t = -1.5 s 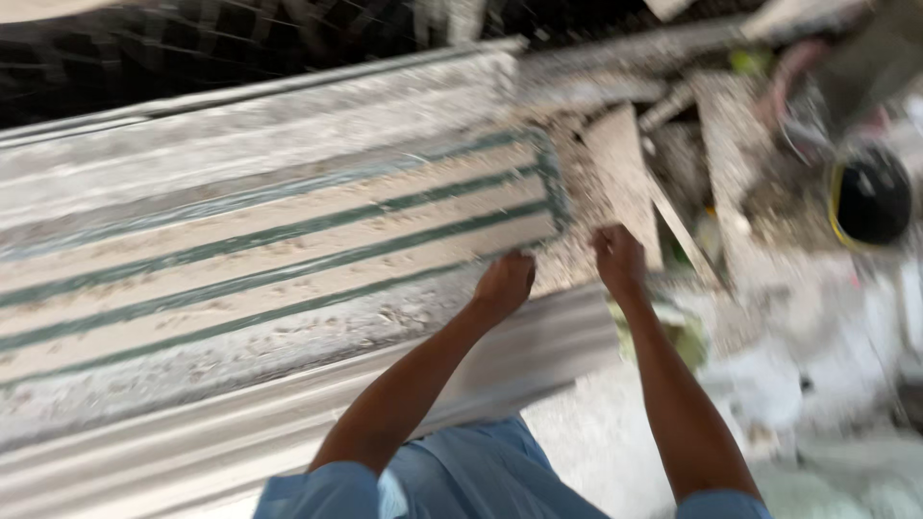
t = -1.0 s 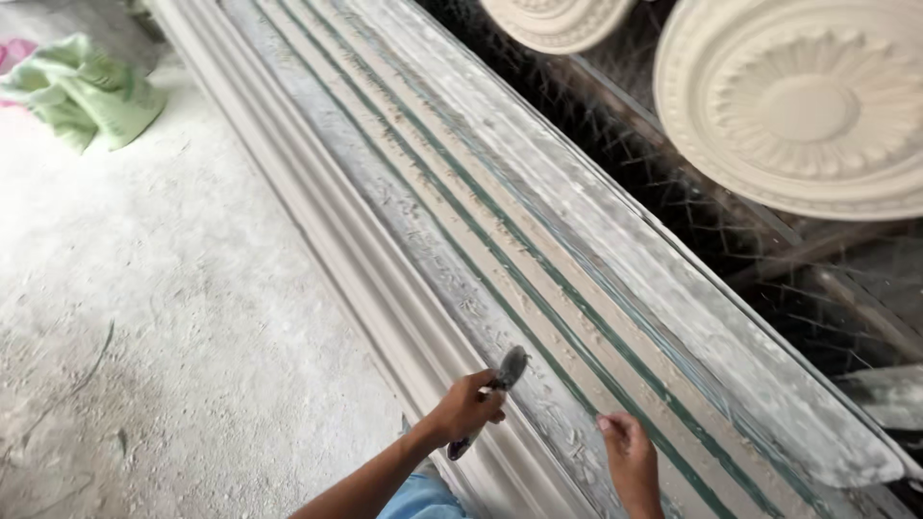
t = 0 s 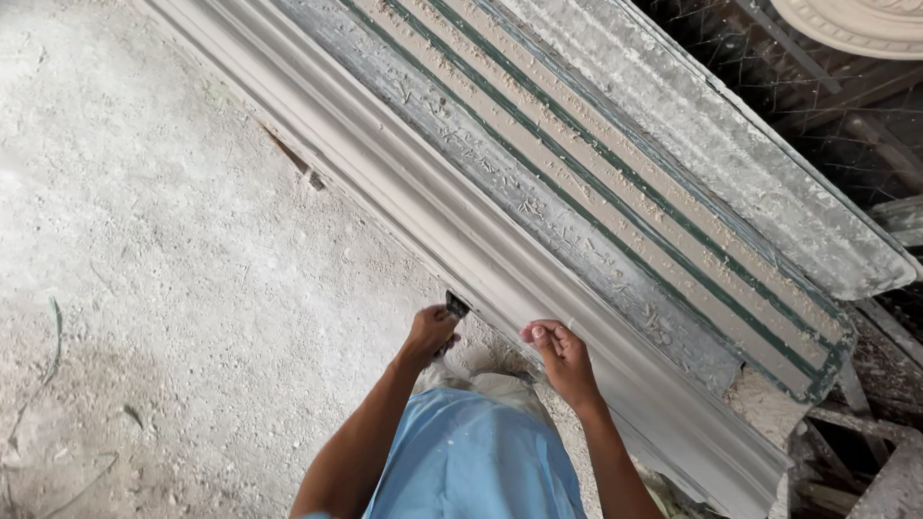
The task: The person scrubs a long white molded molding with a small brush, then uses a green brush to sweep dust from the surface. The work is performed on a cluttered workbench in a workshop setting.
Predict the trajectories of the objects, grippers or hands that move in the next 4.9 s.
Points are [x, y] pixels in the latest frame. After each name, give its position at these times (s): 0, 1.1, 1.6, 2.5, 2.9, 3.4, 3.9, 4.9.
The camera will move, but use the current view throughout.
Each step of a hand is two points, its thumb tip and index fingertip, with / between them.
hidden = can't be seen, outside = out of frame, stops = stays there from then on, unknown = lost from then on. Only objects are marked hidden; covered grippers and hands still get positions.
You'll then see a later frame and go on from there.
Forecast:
putty knife with purple and yellow handle: [450, 316] [449, 320] [574, 356] [548, 324] [533, 313] [558, 343] [551, 342] [607, 405]
left hand: [458, 320]/[457, 319] [455, 325]/[453, 316] [555, 356]/[587, 363] [538, 321]/[556, 342] [532, 319]/[548, 334] [545, 328]/[563, 351] [550, 346]/[563, 364] [591, 396]/[597, 406]
right hand: [539, 333]/[529, 329] [597, 423]/[591, 418] [648, 459]/[643, 449] [636, 430]/[652, 433] [637, 427]/[647, 432] [634, 427]/[642, 432] stops

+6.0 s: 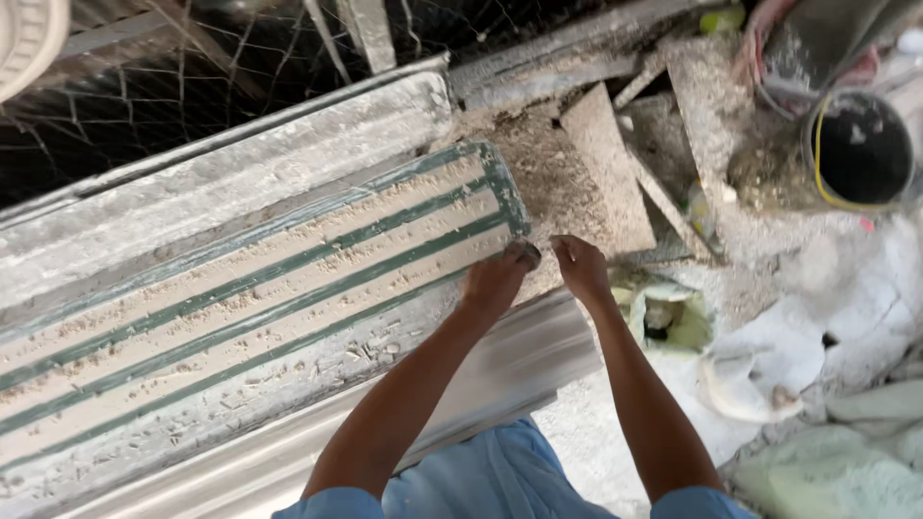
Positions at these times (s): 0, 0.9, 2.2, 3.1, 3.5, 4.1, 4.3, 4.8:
putty knife with purple and yellow handle: [516, 262] [357, 270] [158, 359] outside outside outside outside outside
left hand: [506, 273]/[525, 260] [377, 285]/[397, 255] [192, 357]/[198, 330] outside outside outside outside outside
right hand: [555, 240]/[555, 234] [446, 253]/[466, 203] [447, 241]/[481, 178] outside outside outside outside outside

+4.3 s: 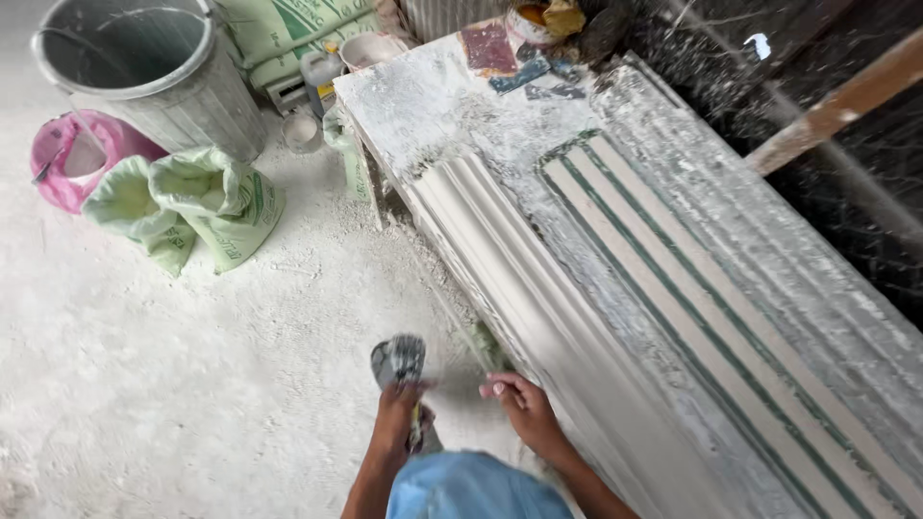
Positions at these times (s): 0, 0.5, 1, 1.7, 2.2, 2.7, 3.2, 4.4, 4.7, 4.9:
putty knife with purple and yellow handle: [410, 385] [405, 150] [407, 73] [408, 81] [441, 87] [511, 80] [530, 64] stops
left hand: [413, 380]/[428, 382] [402, 135]/[395, 121] [404, 49]/[408, 49] [409, 60]/[402, 47] [426, 72]/[437, 65] [508, 66]/[518, 51] [637, 100]/[651, 81] [678, 56]/[664, 64] outside outside
right hand: [495, 387]/[486, 377] [473, 217]/[469, 212] [458, 105]/[453, 112] [452, 85]/[447, 89] [468, 106]/[468, 108] [519, 151]/[524, 150] [610, 184]/[615, 193] [639, 251]/[639, 249] [623, 228]/[626, 230] [627, 227]/[633, 228]

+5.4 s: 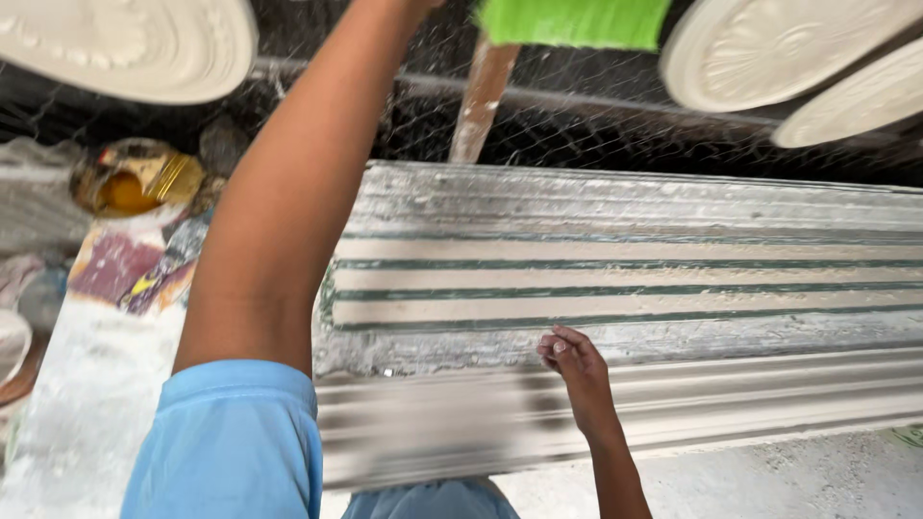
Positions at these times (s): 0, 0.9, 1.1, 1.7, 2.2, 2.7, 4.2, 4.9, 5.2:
green hand brush: [571, 14] [341, 305] [470, 292] [473, 250] [542, 262] [574, 269] [586, 325] [552, 332] [484, 320]
left hand: outside/[511, 6] [376, 295]/[356, 259] [484, 309]/[472, 264] [485, 275]/[478, 249] [557, 284]/[557, 255] [543, 275]/[537, 255] [578, 348]/[566, 310] [557, 353]/[540, 321] [472, 338]/[440, 317]
right hand: [562, 348]/[555, 333] [498, 365]/[496, 350] [499, 351]/[501, 337] [536, 323]/[549, 311] [581, 317]/[594, 300] [669, 320]/[679, 299] [652, 334]/[653, 316] [592, 333]/[593, 315] [644, 349]/[647, 339]

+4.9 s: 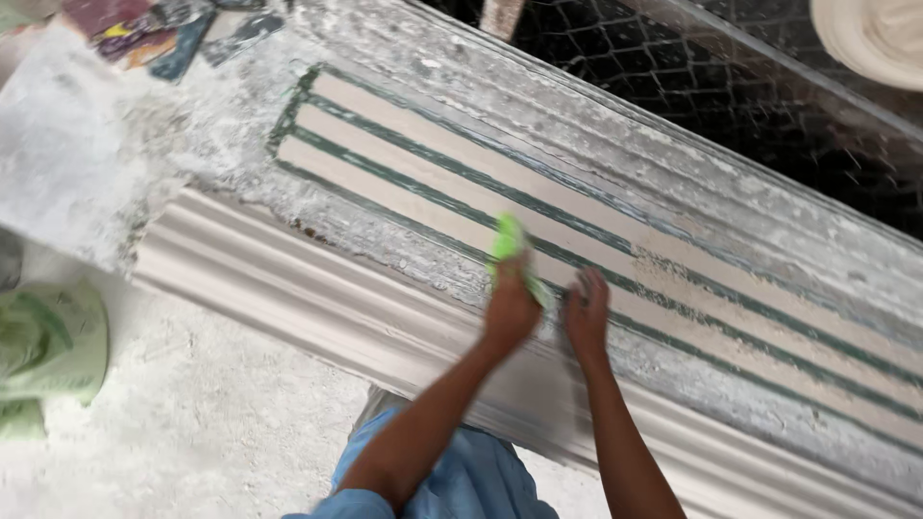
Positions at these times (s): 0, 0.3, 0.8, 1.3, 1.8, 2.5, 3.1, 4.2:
green hand brush: [512, 252] [437, 206] [620, 301] [619, 307] [544, 245] [502, 188] [506, 176] [692, 265]
left hand: [522, 288]/[515, 243] [432, 228]/[409, 194] [611, 345]/[632, 301] [618, 333]/[638, 297] [585, 257]/[574, 225] [532, 191]/[507, 159] [532, 181]/[513, 153] [666, 283]/[679, 259]
right hand: [573, 285]/[585, 269] [623, 327]/[633, 320] [651, 357]/[651, 348] [773, 384]/[769, 367] [759, 370]/[770, 350] [718, 335]/[750, 324] [721, 334]/[761, 327] [732, 352]/[751, 337]

